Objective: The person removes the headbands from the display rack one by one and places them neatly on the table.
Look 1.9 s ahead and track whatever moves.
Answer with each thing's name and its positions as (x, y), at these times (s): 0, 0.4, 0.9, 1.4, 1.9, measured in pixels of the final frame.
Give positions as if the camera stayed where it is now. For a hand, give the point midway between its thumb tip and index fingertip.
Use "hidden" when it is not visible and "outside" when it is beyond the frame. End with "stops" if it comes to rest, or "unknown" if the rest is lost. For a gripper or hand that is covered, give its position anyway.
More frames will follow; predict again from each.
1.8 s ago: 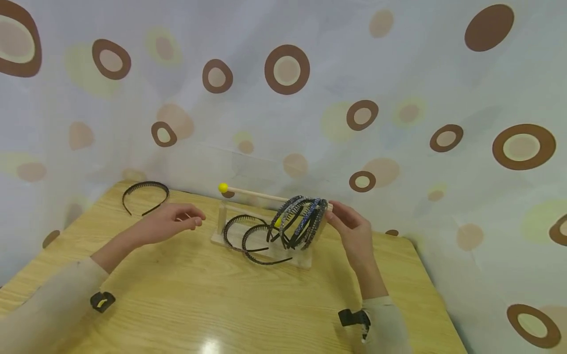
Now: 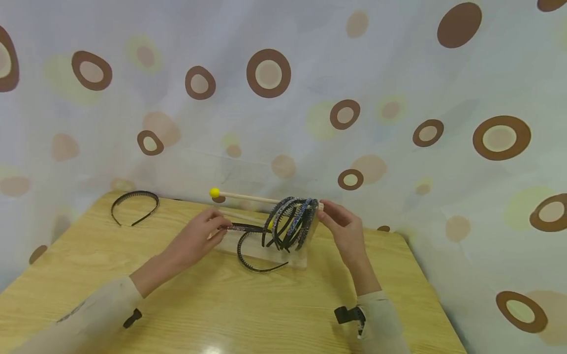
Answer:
black toothed headband with pink stones: (244, 228) (232, 227) (221, 233) (225, 228) (208, 239)
left hand: (238, 227) (227, 224) (219, 216) (223, 222) (212, 216)

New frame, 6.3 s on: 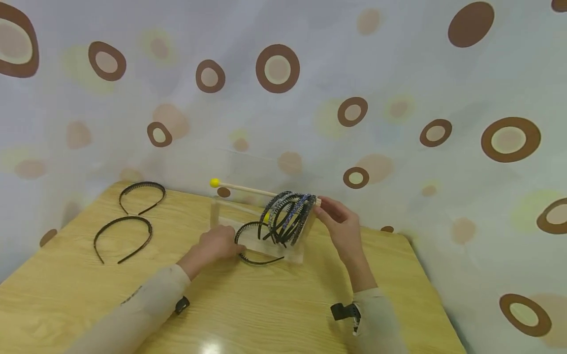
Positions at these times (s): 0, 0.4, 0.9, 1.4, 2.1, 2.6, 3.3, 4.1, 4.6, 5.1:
wooden display rack with yellow knobs: hidden (260, 222) (263, 223) (264, 223) (264, 224) (268, 224) (281, 225) stops
black toothed headband: hidden (258, 244) (249, 245) (234, 238) (222, 229) (189, 222) (182, 207) stops

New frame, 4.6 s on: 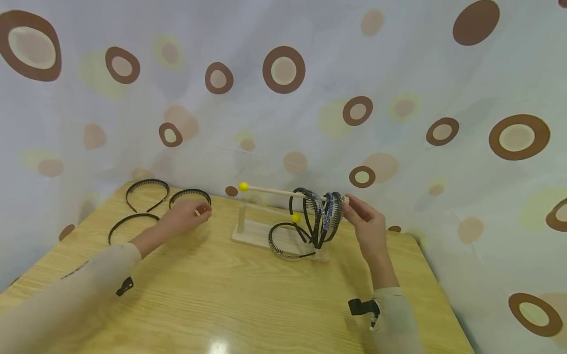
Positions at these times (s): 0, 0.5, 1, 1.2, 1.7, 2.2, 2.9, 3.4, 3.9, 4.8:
black toothed headband with clear stones: (290, 240) (290, 240) (298, 241) (298, 241) (300, 247) (272, 267) (237, 239) (240, 243) (229, 245) (174, 245)
left hand: (221, 211) (274, 242) (289, 251) (289, 253) (288, 253) (272, 237) (252, 217) (251, 215) (243, 215) (202, 218)

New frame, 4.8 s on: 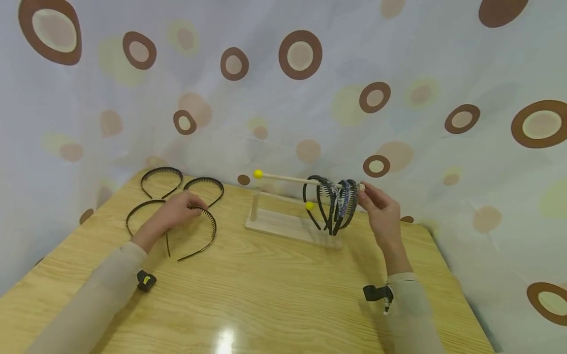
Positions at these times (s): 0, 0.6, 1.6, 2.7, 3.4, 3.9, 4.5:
black toothed headband with dark blue stones: (316, 201) (316, 201) (316, 201) (316, 201) (314, 197) (314, 182) (302, 166)
left hand: (216, 207) (207, 207) (287, 206) (342, 201) (334, 192) (325, 188) (311, 174)

